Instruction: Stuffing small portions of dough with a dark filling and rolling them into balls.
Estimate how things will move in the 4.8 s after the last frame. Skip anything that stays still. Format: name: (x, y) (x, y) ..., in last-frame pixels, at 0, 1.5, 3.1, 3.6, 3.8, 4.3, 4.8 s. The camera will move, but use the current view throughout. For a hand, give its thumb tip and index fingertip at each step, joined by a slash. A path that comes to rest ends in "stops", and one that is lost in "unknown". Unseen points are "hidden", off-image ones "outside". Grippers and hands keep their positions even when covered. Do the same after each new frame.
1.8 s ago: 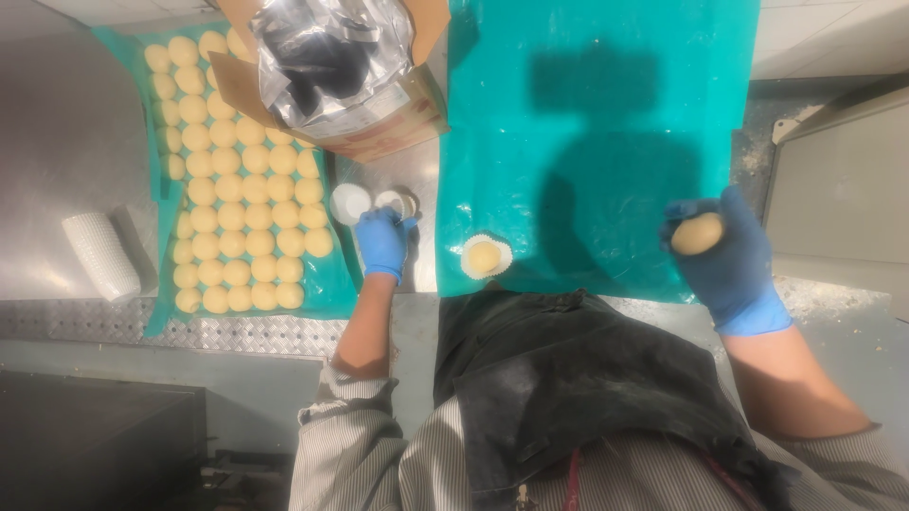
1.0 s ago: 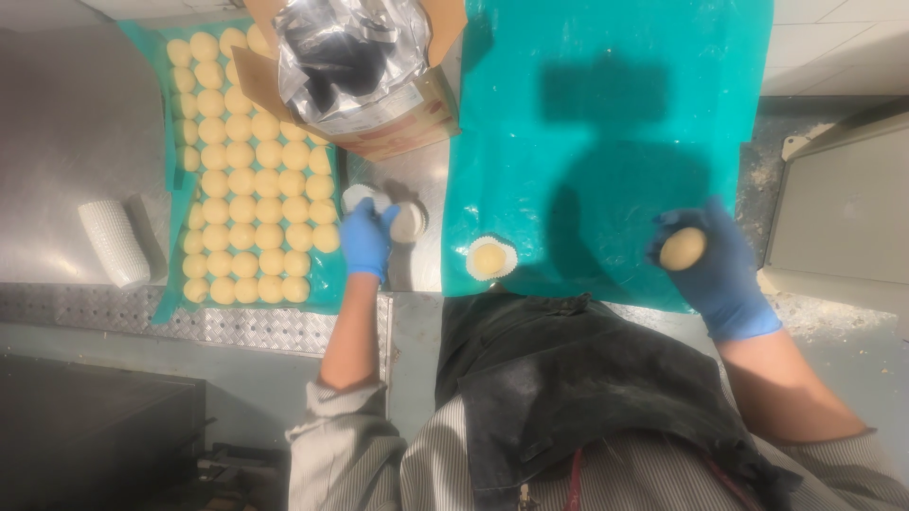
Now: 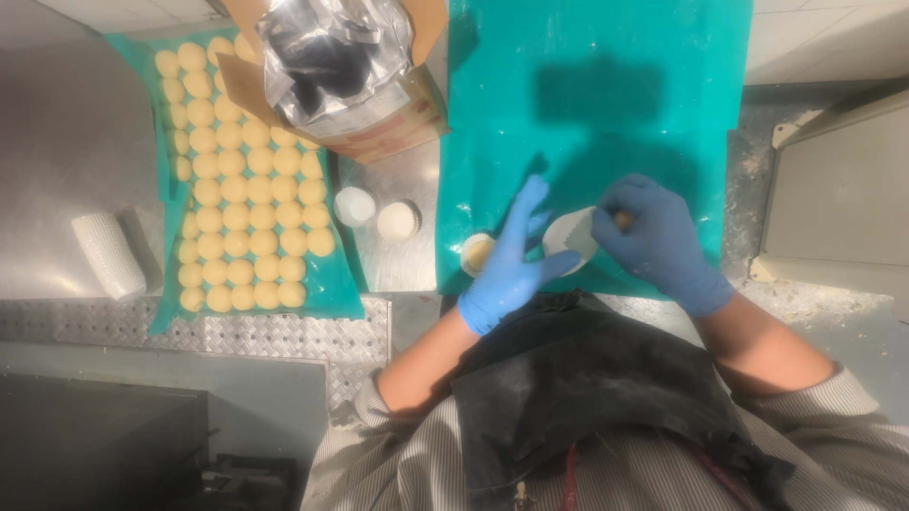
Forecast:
filled dough ball: (622, 220) (561, 229) (522, 266) (513, 266) (511, 262) hidden hidden
white paper baking cup: (571, 240) (562, 226) (522, 268) (513, 269) (510, 265) hidden hidden
yellow dough portion: (321, 243) (321, 243) (343, 240) (337, 237) (324, 236) (327, 279) (300, 262)
left hand: (583, 254)/(535, 170) (507, 250)/(504, 229) (355, 233)/(345, 244) (344, 220)/(347, 230) (340, 223)/(345, 229) (379, 264)/(385, 266) (360, 256)/(365, 227)
right hand: (595, 214)/(602, 219) (560, 224)/(567, 211) (521, 241)/(522, 234) (501, 249)/(502, 243) (498, 253)/(497, 246) (406, 243)/(404, 232) (383, 259)/(387, 227)

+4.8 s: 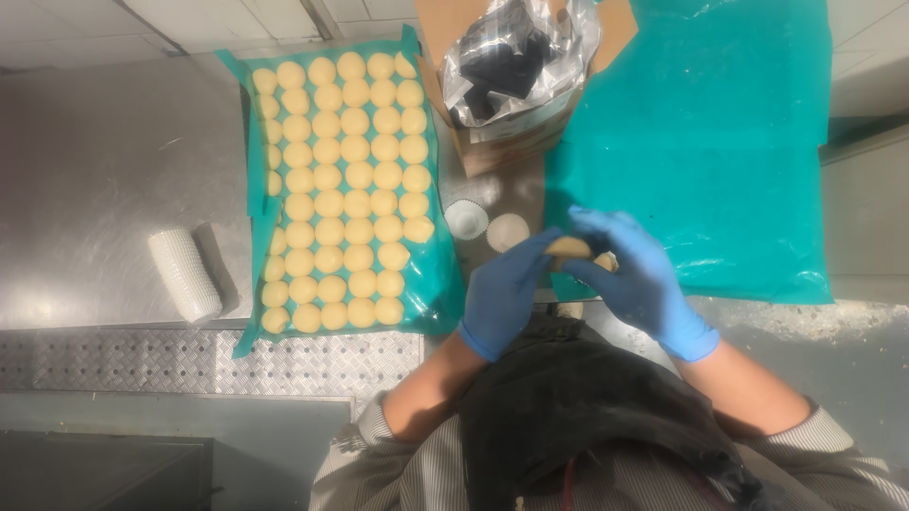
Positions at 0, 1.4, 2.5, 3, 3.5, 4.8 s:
yellow dough portion: (568, 248) (584, 264) (596, 262) (598, 267) (587, 273) (577, 268)
left hand: (543, 256)/(550, 227) (561, 270)/(564, 246) (566, 263)/(566, 244) (570, 273)/(567, 250) (561, 273)/(560, 259) (559, 274)/(551, 253)
right hand: (562, 261)/(569, 227) (570, 270)/(568, 252) (580, 270)/(580, 248) (578, 270)/(582, 250) (571, 278)/(576, 258) (572, 269)/(573, 273)

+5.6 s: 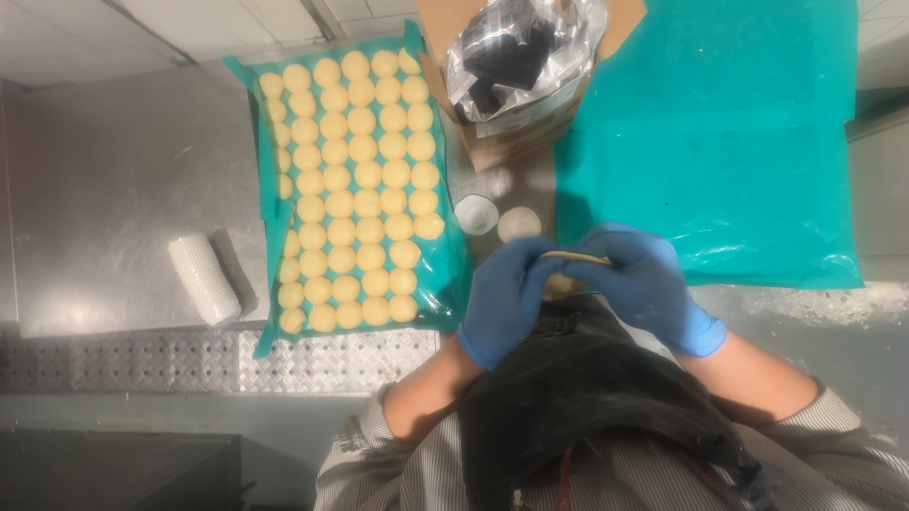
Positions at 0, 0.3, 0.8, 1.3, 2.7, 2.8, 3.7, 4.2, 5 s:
yellow dough portion: (575, 258) (607, 253) (559, 246) (475, 236) (491, 88) (488, 86) (467, 93) (498, 158) (621, 210)
pinch of dark filling: hidden hidden hidden hidden hidden hidden (466, 91) (497, 155) (622, 205)
left hand: (559, 262)/(554, 257) (587, 247)/(580, 250) (559, 226)/(554, 196) (423, 245)/(454, 213) (436, 85)/(465, 54) (458, 78)/(451, 56) (487, 98)/(443, 79) (487, 161)/(481, 139) (626, 191)/(632, 165)
right hand: (567, 265)/(575, 268) (605, 263)/(597, 233) (564, 207)/(554, 189) (493, 104)/(483, 87) (495, 81)/(479, 80) (493, 82)/(481, 78) (491, 40)/(469, 35) (501, 86)/(487, 86) (672, 195)/(651, 194)

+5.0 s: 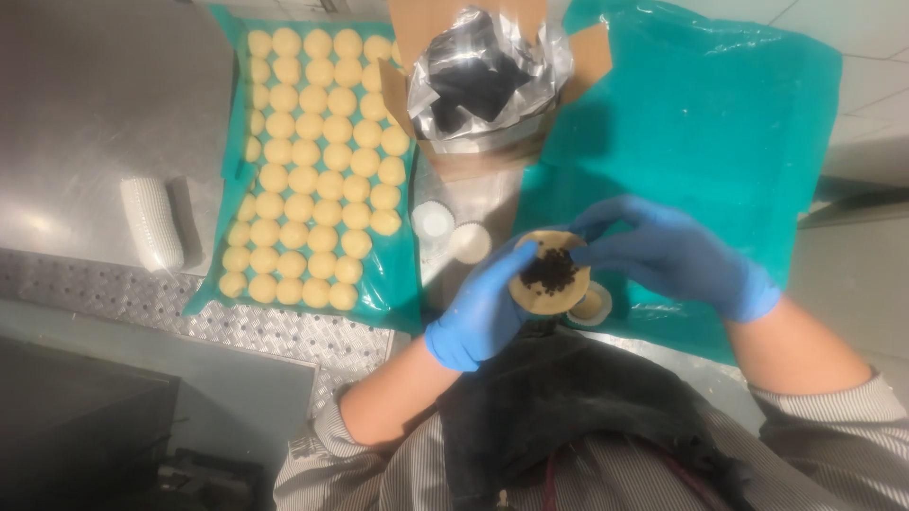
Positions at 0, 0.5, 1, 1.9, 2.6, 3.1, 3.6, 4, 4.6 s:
yellow dough portion: (550, 273) (569, 281) (568, 278) (571, 306) (566, 280) (575, 296) (574, 286) (582, 312) (577, 281)
pinch of dark filling: (550, 270) (576, 280) (572, 280) (570, 312) (569, 280) (569, 304) (573, 289) (577, 285) (583, 277)
left hand: (553, 259)/(568, 233) (570, 265)/(571, 251) (577, 259)/(575, 235) (591, 285)/(594, 291) (564, 270)/(585, 242) (595, 278)/(605, 265) (579, 274)/(595, 251) (588, 305)/(607, 290) (585, 271)/(606, 249)
right hand: (599, 268)/(581, 263) (600, 258)/(590, 250) (606, 274)/(597, 268) (603, 299)/(600, 281) (594, 275)/(594, 272) (595, 298)/(596, 275) (600, 277)/(601, 278) (595, 317)/(604, 291) (599, 282)/(604, 283)

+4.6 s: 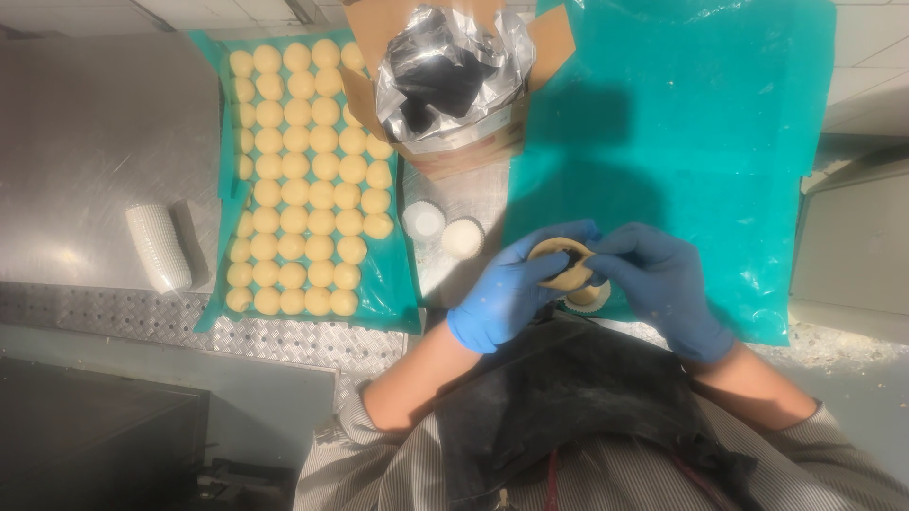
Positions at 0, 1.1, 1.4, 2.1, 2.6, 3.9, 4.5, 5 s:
yellow dough portion: (561, 264) (569, 271) (577, 292) (571, 268) (571, 267) (575, 289) (573, 298) (568, 305)
left hand: (564, 253)/(587, 228) (561, 262)/(582, 228) (575, 282)/(598, 265) (575, 255)/(599, 232) (577, 260)/(594, 227) (553, 266)/(599, 244) (587, 308)/(605, 260) (557, 213)/(619, 262)
right hand: (586, 263)/(589, 263) (598, 272)/(596, 260) (589, 298)/(584, 275) (593, 287)/(600, 281) (591, 268)/(599, 261) (586, 300)/(591, 275) (584, 317)/(587, 290) (588, 316)/(581, 293)

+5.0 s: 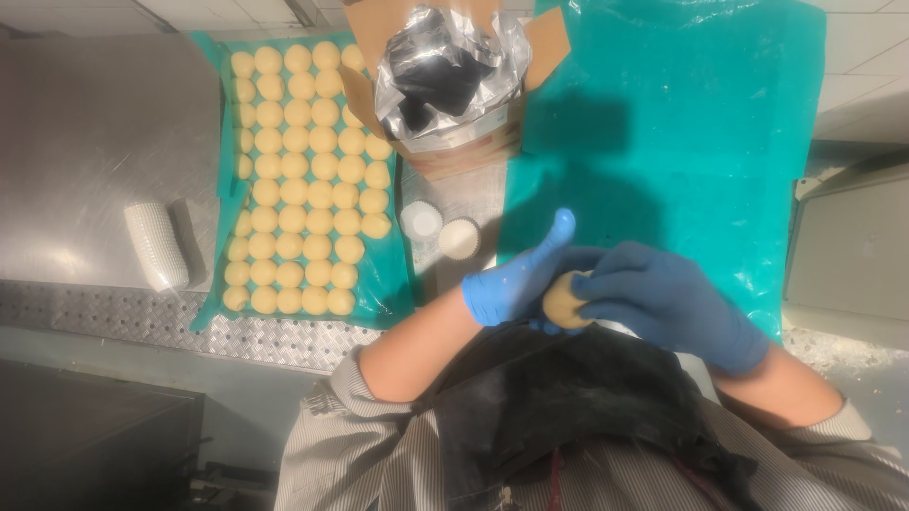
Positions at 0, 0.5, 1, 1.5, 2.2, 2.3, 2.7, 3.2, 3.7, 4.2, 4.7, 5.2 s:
yellow dough portion: (567, 301) (555, 270) (555, 261) (547, 271) (552, 261) (546, 262) (552, 262) (552, 262) (550, 270) (546, 276) (548, 273) (573, 259)
left hand: (555, 209)/(617, 259) (518, 204)/(604, 204) (540, 225)/(589, 207) (505, 219)/(569, 202) (508, 227)/(566, 194) (504, 231)/(552, 187) (511, 228)/(581, 206) (516, 230)/(562, 188) (506, 229)/(579, 203) (522, 220)/(588, 211) (544, 233)/(588, 211) (488, 218)/(572, 195)
right hand: (586, 311)/(580, 289) (573, 290)/(572, 267) (575, 281)/(575, 276) (565, 278)/(555, 265) (574, 272)/(570, 268) (568, 272)/(562, 263) (575, 269)/(567, 263) (578, 269)/(568, 263) (579, 271)/(567, 268) (577, 281)/(572, 275) (581, 281)/(565, 273) (569, 282)/(577, 235)

